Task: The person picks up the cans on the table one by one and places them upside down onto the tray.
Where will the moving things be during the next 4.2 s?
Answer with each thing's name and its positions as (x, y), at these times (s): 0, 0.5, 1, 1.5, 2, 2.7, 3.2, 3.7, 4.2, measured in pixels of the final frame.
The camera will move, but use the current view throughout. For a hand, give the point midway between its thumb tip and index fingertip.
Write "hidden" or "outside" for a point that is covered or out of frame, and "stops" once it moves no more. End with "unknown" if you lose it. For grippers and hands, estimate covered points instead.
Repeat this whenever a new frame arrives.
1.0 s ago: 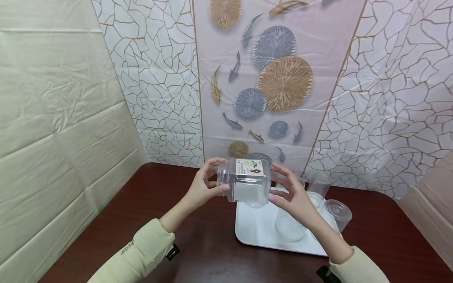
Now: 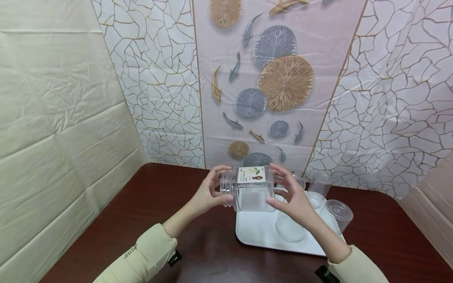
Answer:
clear plastic jar with label: (250, 188) (251, 195) (251, 197) (252, 199) (255, 201) (258, 210) (257, 214) stops
left hand: (238, 181) (240, 191) (234, 196) (231, 201) (224, 206) (215, 208) (213, 208) stops
right hand: (273, 180) (269, 186) (261, 190) (258, 191) (258, 194) (259, 199) (259, 202) (257, 204) (255, 205)

